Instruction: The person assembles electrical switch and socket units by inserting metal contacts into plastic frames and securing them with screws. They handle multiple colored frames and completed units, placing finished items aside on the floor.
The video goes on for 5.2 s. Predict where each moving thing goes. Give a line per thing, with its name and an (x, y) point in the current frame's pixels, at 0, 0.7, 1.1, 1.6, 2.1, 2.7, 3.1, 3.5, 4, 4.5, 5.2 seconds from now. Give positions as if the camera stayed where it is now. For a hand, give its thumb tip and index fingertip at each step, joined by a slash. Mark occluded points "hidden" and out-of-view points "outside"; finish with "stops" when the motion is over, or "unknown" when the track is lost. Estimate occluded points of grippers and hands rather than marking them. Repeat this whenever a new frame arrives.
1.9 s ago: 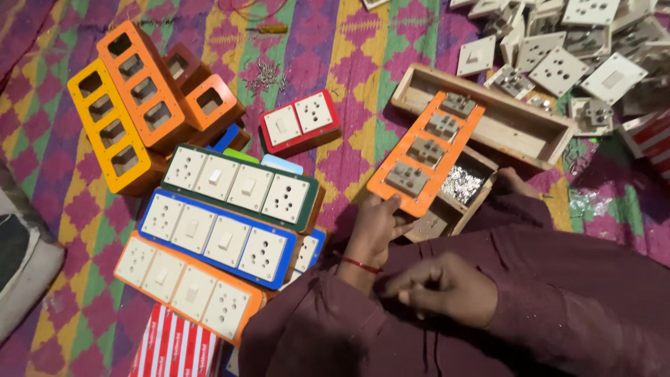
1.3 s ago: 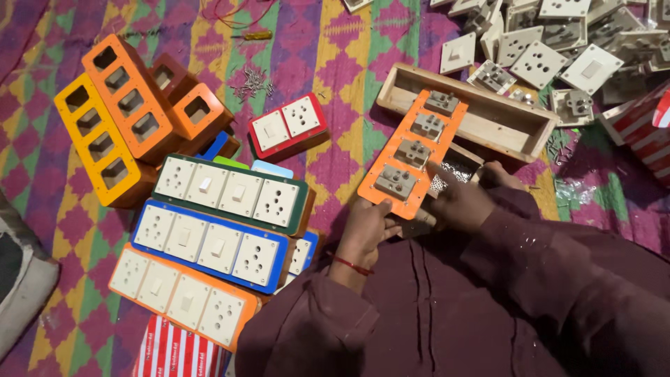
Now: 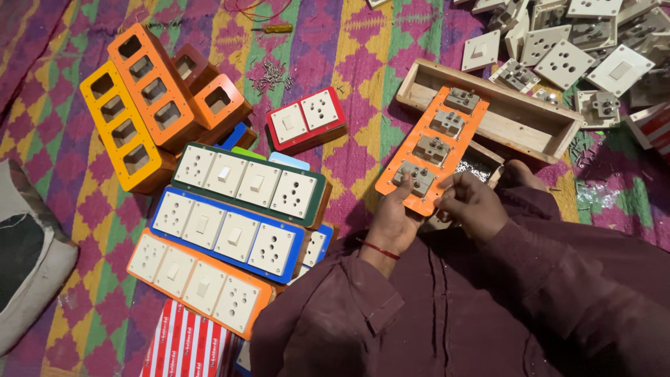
orange faceplate with white switches and sockets: (432, 150) (446, 152) (491, 169) (431, 168) (364, 170) (350, 171) (345, 167) (347, 165) (354, 173) (350, 179) (409, 186)
long wooden box base with orange sides: (492, 112) (492, 112) (492, 112) (492, 112) (479, 115) (503, 93) (517, 98) (534, 130) (510, 206) (475, 179) (462, 205)
left hand: (405, 176)/(417, 168) (443, 189)/(434, 172) (492, 257)/(501, 210) (464, 198)/(402, 165) (383, 168)/(349, 156) (363, 167)/(335, 158) (365, 164)/(330, 158) (363, 162)/(327, 156) (370, 167)/(323, 170) (364, 172)/(316, 187) (405, 190)/(381, 178)
right hand: (440, 199)/(439, 183) (523, 118)/(519, 125) (512, 137)/(517, 140) (451, 168)/(454, 160) (528, 120)/(538, 103) (552, 125)/(556, 101) (571, 92)/(596, 63) (560, 155)/(582, 121) (577, 242)/(557, 234) (552, 154)/(550, 154) (423, 223)/(436, 167)

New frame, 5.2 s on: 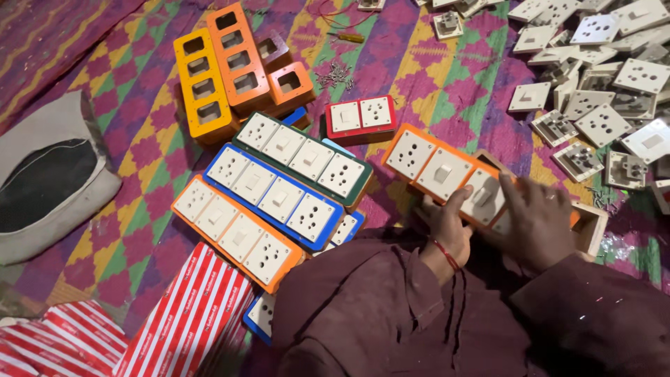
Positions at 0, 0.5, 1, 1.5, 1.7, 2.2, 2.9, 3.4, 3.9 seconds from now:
orange faceplate with white switches and sockets: (471, 188) (505, 183) (541, 191) (530, 201) (511, 204) (447, 153) (447, 154) (451, 162) (510, 194)
long wooden box base with orange sides: (518, 215) (518, 215) (530, 218) (537, 185) (537, 185) (525, 195) (512, 168) (493, 197) (509, 214)
left hand: (469, 189)/(440, 179) (499, 209)/(471, 200) (435, 163)/(421, 154) (501, 241)/(510, 163) (492, 244)/(508, 171) (448, 192)/(429, 126) (448, 187)/(429, 124) (454, 200)/(443, 134) (489, 231)/(499, 167)
right hand: (476, 225)/(504, 175) (521, 225)/(528, 170) (556, 240)/(562, 181) (553, 250)/(550, 190) (538, 248)/(538, 185) (509, 218)/(502, 166) (467, 168)/(515, 142) (522, 232)/(521, 178) (629, 186)/(624, 177)

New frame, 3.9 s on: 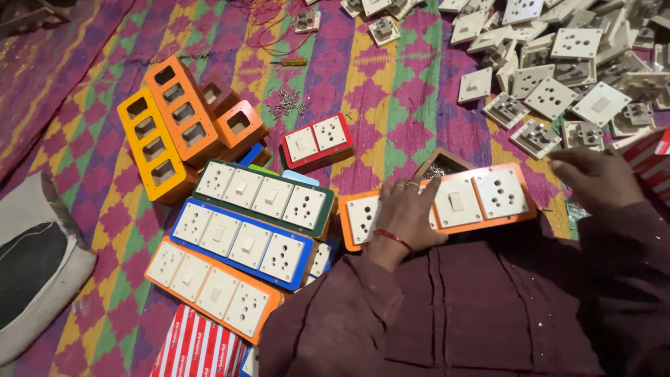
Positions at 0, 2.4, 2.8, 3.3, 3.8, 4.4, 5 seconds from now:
orange faceplate with white switches and sockets: (438, 206) (148, 218) (133, 190) stops
long wooden box base with orange sides: (445, 223) (183, 220) (215, 228) stops
empty orange four-slot switch box: (181, 107) (181, 107) (181, 107) (170, 103) (181, 87) outside outside
left hand: (441, 237)/(435, 175) (192, 215)/(162, 191) (193, 98)/(166, 95) (192, 102)/(187, 102) (205, 100)/(162, 85) (415, 29)/outside (566, 67)/outside

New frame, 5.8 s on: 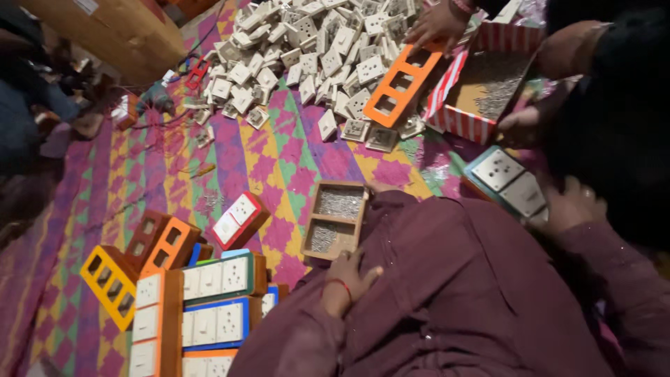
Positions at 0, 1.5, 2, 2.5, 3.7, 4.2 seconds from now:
dark green faceplate with white switches and sockets: (523, 194) (316, 233) (316, 237) (312, 247) (269, 206) (272, 208)
long wooden box base: (502, 204) (306, 249) (307, 253) (325, 263) (284, 205) (285, 210)
left hand: (378, 271)/(361, 248) (344, 280)/(332, 254) (342, 274)/(325, 248) (330, 277)/(297, 237) (291, 216)/(265, 210) (294, 218)/(273, 213)
right hand: (523, 221)/(539, 172) (335, 257)/(335, 214) (347, 263)/(351, 218) (352, 265)/(352, 241) (348, 208)/(349, 188) (345, 215)/(345, 196)

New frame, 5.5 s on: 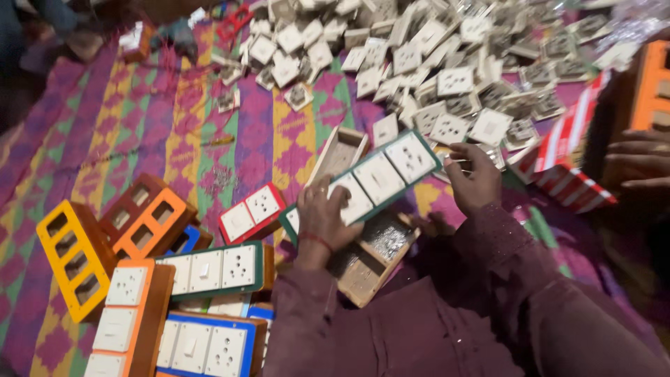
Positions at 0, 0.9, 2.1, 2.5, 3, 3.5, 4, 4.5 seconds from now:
dark green faceplate with white switches and sockets: (361, 188) (363, 265) (364, 297) (357, 287) (358, 289) (363, 296) (384, 288) (362, 293)
left hand: (359, 224)/(345, 197) (340, 268)/(358, 236) (356, 241)/(306, 216) (356, 229)/(314, 208) (353, 232)/(326, 210) (366, 237)/(338, 210) (390, 231)/(361, 207) (366, 240)/(335, 213)
right hand: (450, 165)/(454, 151) (431, 247)/(421, 245) (388, 246)/(381, 236) (377, 245)/(374, 240) (380, 240)/(380, 238) (353, 206)/(347, 204) (373, 201)/(367, 199) (365, 215)/(350, 204)

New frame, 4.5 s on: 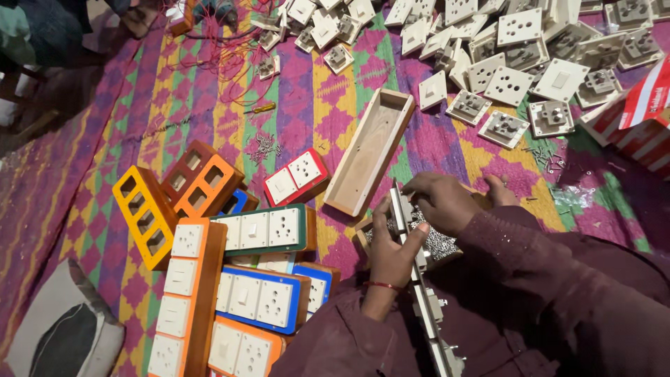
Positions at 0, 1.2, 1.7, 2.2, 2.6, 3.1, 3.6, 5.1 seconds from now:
dark green faceplate with white switches and sockets: (421, 283) (377, 229) (382, 223) (381, 222) (389, 228) (397, 267) (396, 294) (399, 287)
left hand: (425, 228)/(391, 197) (395, 218)/(368, 191) (402, 224)/(375, 194) (401, 224)/(374, 195) (407, 227)/(386, 196) (415, 228)/(398, 194) (421, 227)/(405, 193) (424, 229)/(405, 196)
right hand: (424, 199)/(406, 188) (432, 229)/(427, 227) (426, 217)/(427, 213) (432, 224)/(430, 222) (409, 206)/(408, 200) (411, 195)/(407, 191) (423, 197)/(415, 193) (418, 201)/(418, 194)

